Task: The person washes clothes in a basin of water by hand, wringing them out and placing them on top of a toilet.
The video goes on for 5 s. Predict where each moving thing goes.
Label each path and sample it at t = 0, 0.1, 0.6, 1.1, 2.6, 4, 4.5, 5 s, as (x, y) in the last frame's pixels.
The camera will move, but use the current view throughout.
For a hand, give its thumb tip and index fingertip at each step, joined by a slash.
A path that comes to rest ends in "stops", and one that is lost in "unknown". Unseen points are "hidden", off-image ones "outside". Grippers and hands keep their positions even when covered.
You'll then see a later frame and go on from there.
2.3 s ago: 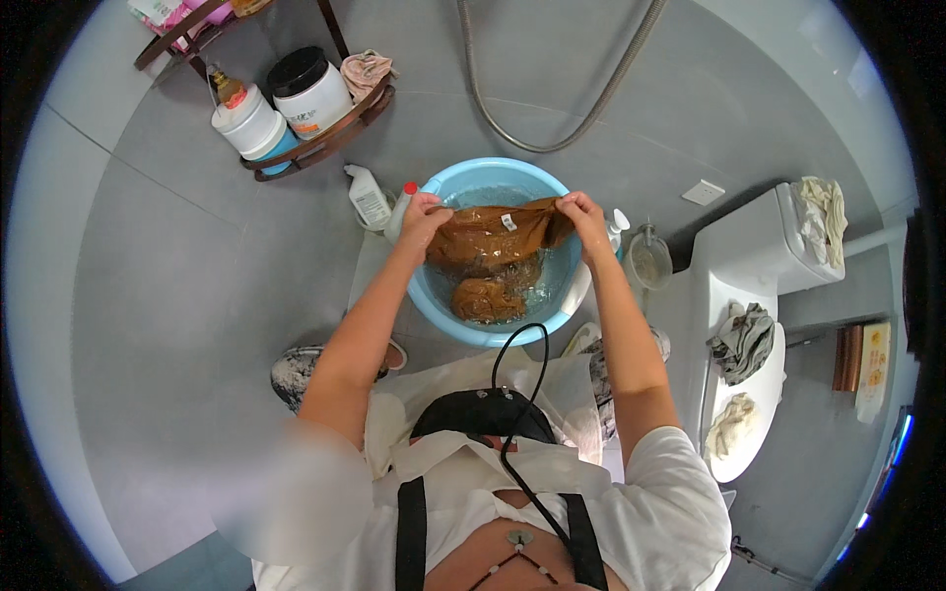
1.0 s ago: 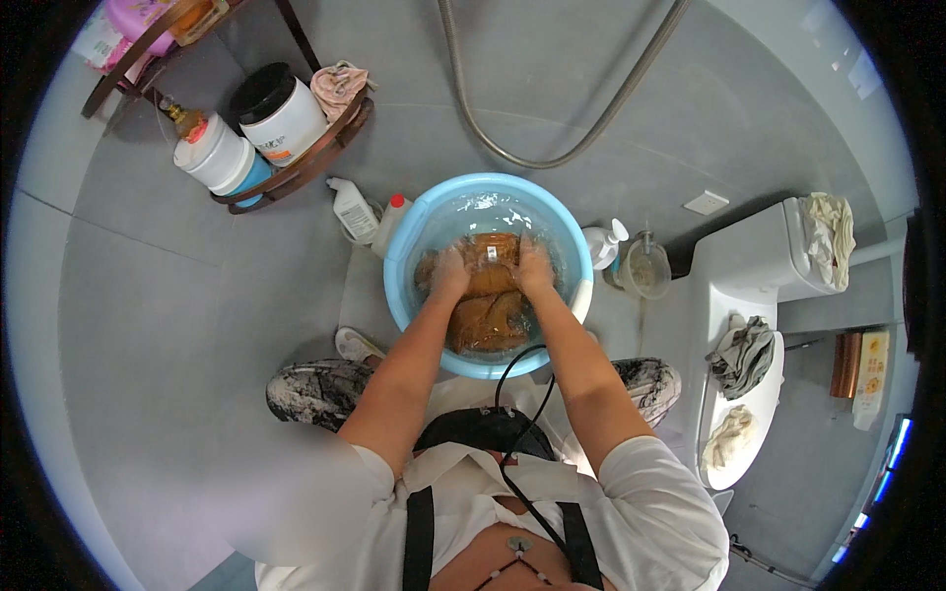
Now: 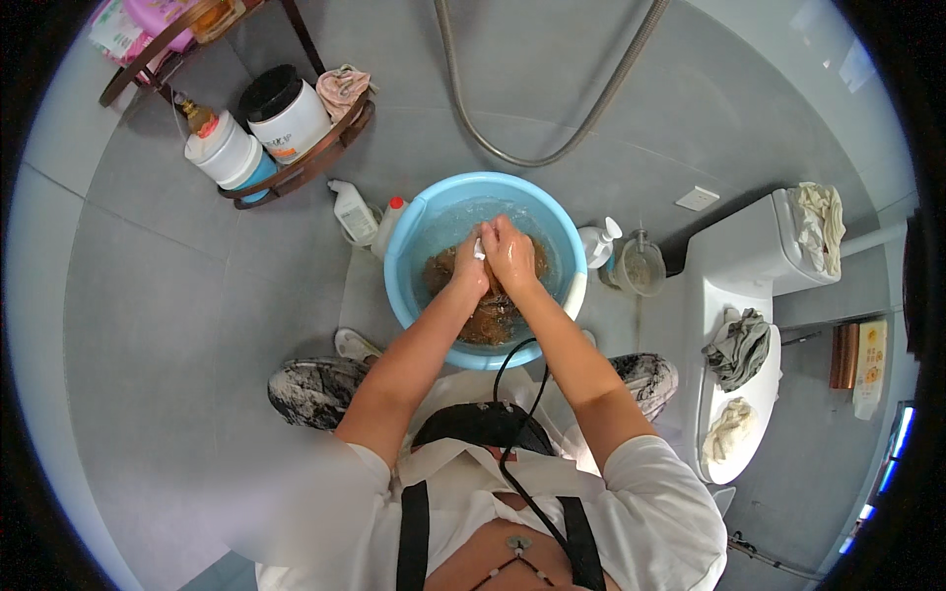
brown T-shirt: (486, 291) (489, 289) (485, 280) (486, 276) (531, 148) (489, 262) (479, 260) (469, 254)
left hand: (475, 223)/(491, 225) (471, 225)/(484, 228) (470, 255)/(448, 226) (472, 241)/(466, 234) (479, 273)/(422, 215) (457, 253)/(478, 227) (446, 278)/(446, 264) (457, 274)/(468, 282)
right hand: (480, 229)/(493, 232) (488, 225)/(496, 229) (502, 262)/(519, 225) (508, 237)/(511, 218) unknown

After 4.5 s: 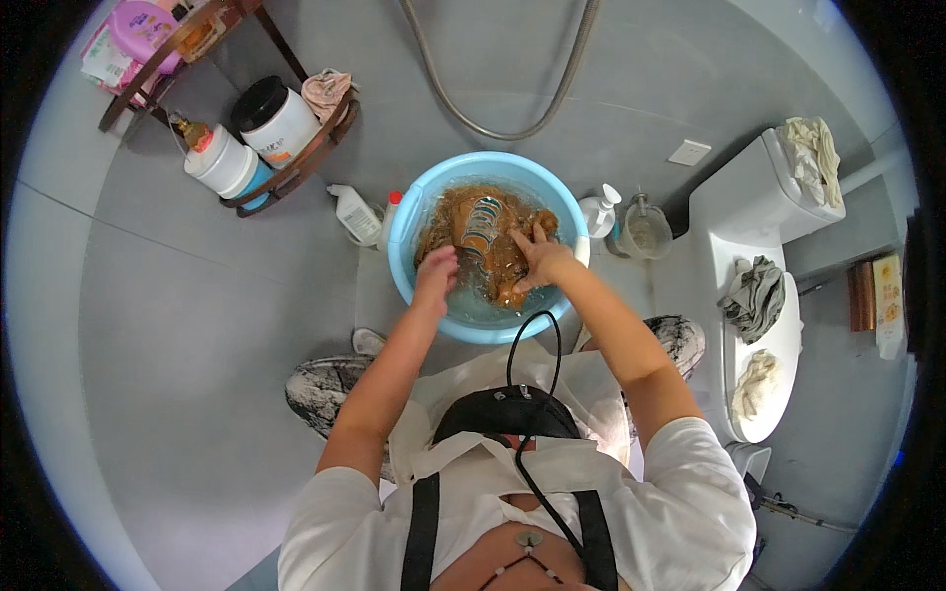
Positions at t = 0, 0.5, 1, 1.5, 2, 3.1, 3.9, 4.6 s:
brown T-shirt: (483, 241) (473, 236) (470, 236) (465, 232) (480, 237) (478, 233) (479, 237) (474, 243)
left hand: (453, 262)/(452, 249) (464, 257)/(476, 265) (462, 238)/(489, 250) (458, 226)/(472, 224) (443, 245)/(435, 244) (461, 240)/(483, 246) (471, 233)/(475, 231) (470, 293)/(482, 245)
right hand: (519, 290)/(517, 224) (502, 255)/(512, 237) (502, 221)/(505, 204) (464, 254)/(472, 229) (529, 212)/(541, 196) (523, 214)/(503, 208) (507, 218)/(513, 221) (525, 301)/(513, 258)

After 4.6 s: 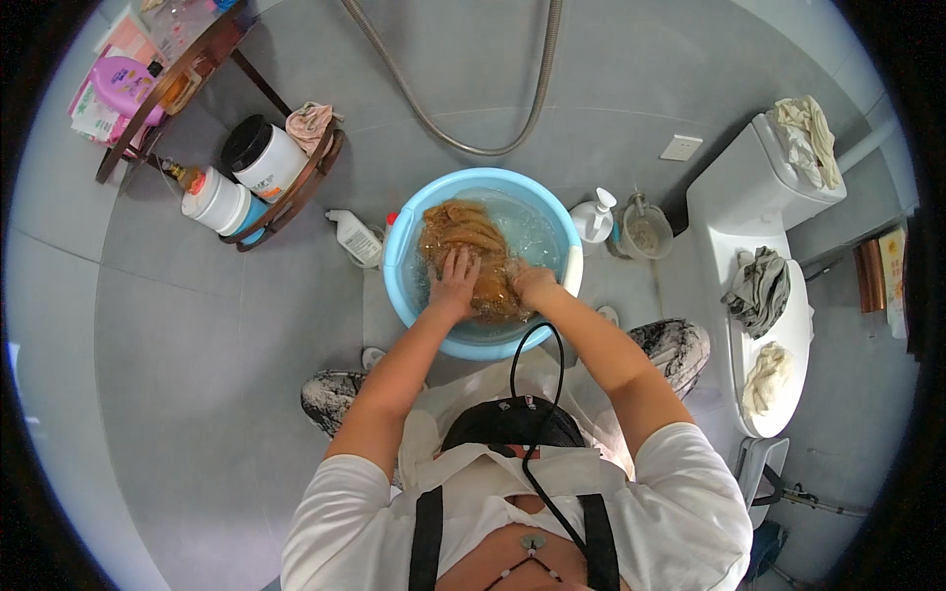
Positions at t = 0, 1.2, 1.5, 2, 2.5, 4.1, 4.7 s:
brown T-shirt: (471, 259) (464, 247) (476, 249) (476, 251) (480, 253) (469, 267) (492, 282)
left hand: (471, 309)/(479, 260) (462, 223)/(478, 213) (470, 246)/(467, 244) (482, 296)/(470, 252) (459, 289)/(454, 257) (430, 263)/(430, 255) (471, 285)/(459, 239)
right hand: (526, 312)/(512, 271) (458, 269)/(463, 235) (498, 237)/(503, 222) (524, 303)/(508, 251) (514, 246)/(510, 232) (531, 229)/(527, 214) (506, 275)/(506, 222)

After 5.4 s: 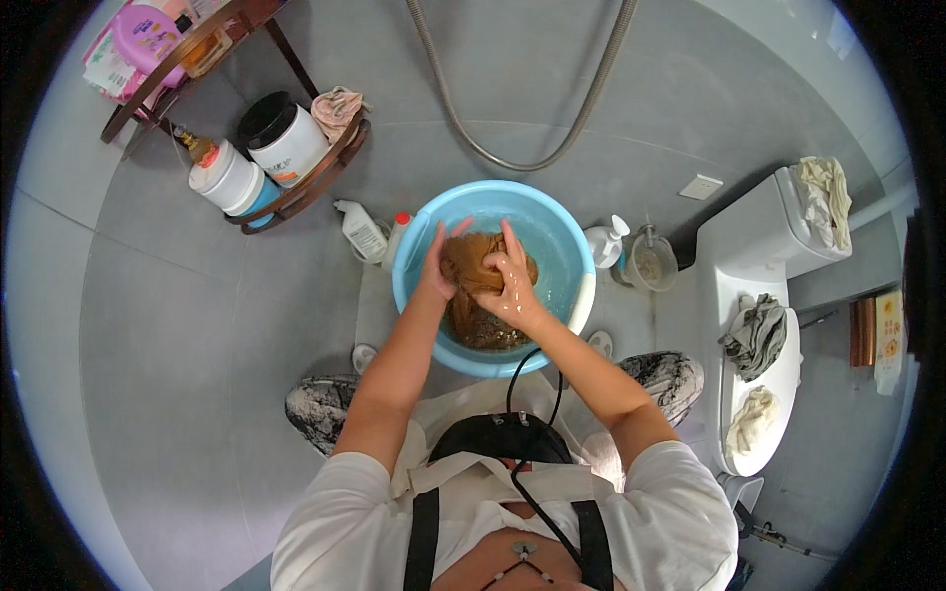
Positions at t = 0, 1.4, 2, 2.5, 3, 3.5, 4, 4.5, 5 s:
brown T-shirt: (479, 281) (498, 292) (495, 282) (484, 283) (501, 282) (499, 296) (496, 291) (484, 287) (495, 280)
left hand: (443, 224)/(474, 221) (477, 297)/(475, 242) (464, 248)/(463, 233) (466, 224)/(499, 231) (463, 241)/(468, 248) (481, 283)/(474, 246) (469, 240)/(474, 239) (460, 223)/(492, 220) (468, 228)/(479, 237)
right hand: (480, 287)/(488, 264) (515, 293)/(518, 236) (510, 258)/(519, 238) (472, 297)/(478, 276) (528, 242)/(534, 229) (508, 288)/(518, 237) (522, 260)/(517, 236) (458, 283)/(450, 257) (512, 234)/(514, 223)

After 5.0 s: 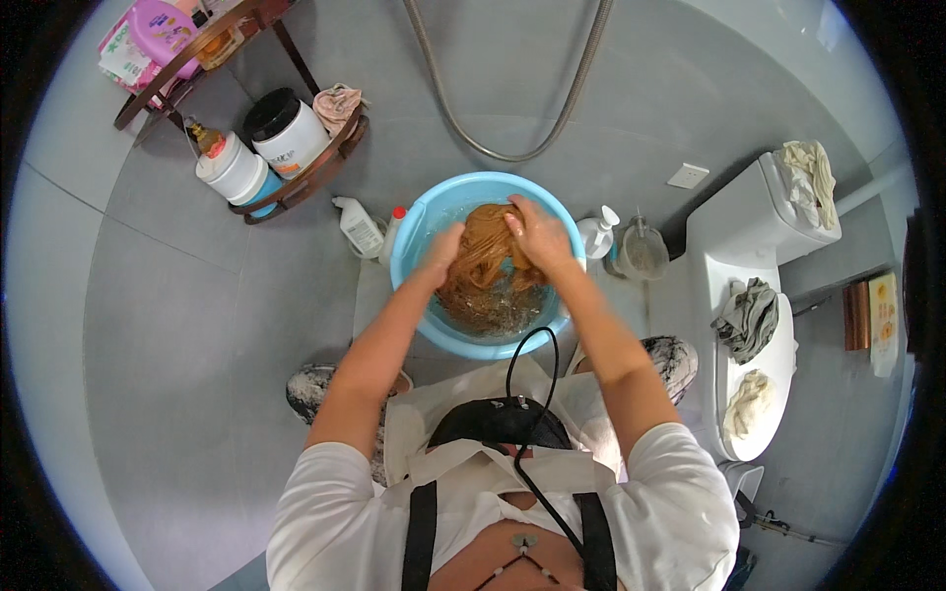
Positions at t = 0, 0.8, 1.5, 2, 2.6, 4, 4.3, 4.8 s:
brown T-shirt: (489, 267) (488, 286) (490, 249) (480, 263) (487, 272) (482, 266) (486, 280) (508, 260)
left hand: (462, 218)/(473, 227) (478, 264)/(460, 240) (450, 216)/(473, 214) (454, 212)/(473, 207) (458, 234)/(441, 222) (463, 206)/(488, 214) (463, 211)/(477, 213) (480, 265)/(451, 236)
right hand: (504, 222)/(506, 212) (516, 283)/(505, 242) (513, 219)/(499, 194) (471, 268)/(467, 229) (509, 251)/(508, 219) (463, 282)/(460, 271) (463, 248)/(469, 232) (553, 203)/(547, 208)

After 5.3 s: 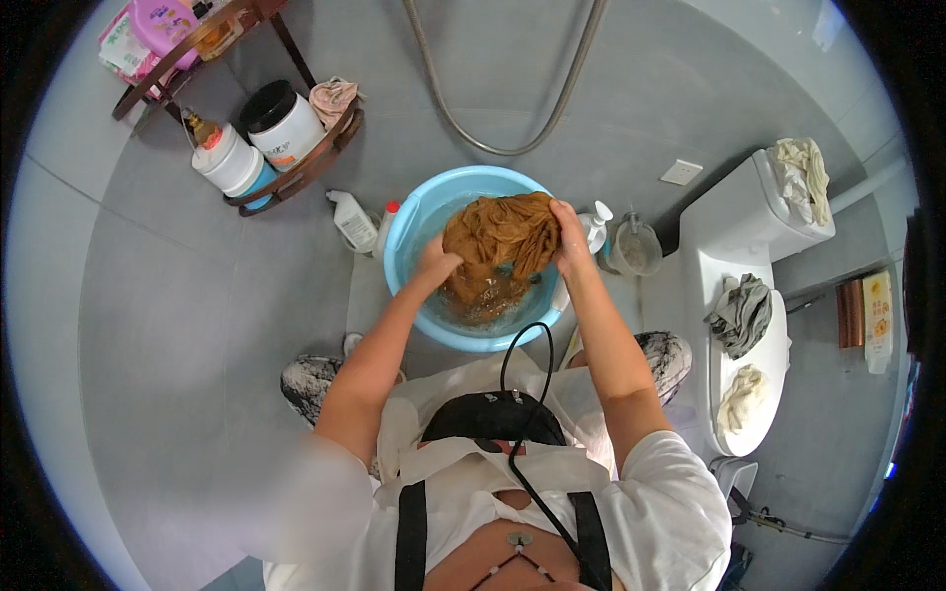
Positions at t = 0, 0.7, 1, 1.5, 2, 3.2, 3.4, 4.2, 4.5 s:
brown T-shirt: (495, 248) (481, 252) (484, 261) (485, 269) (492, 270) (482, 267) (483, 265) (481, 275) (479, 263)
left hand: (459, 254)/(458, 229) (472, 244)/(484, 206) (474, 259)/(484, 201) unknown
right hand: (551, 201)/(541, 205) (520, 239)/(509, 195) (537, 241)/(516, 223) (498, 268)/(494, 246) (509, 276)/(501, 247) (494, 266)/(492, 240) (489, 259)/(487, 234) (472, 244)/(471, 236) (493, 229)/(493, 217)

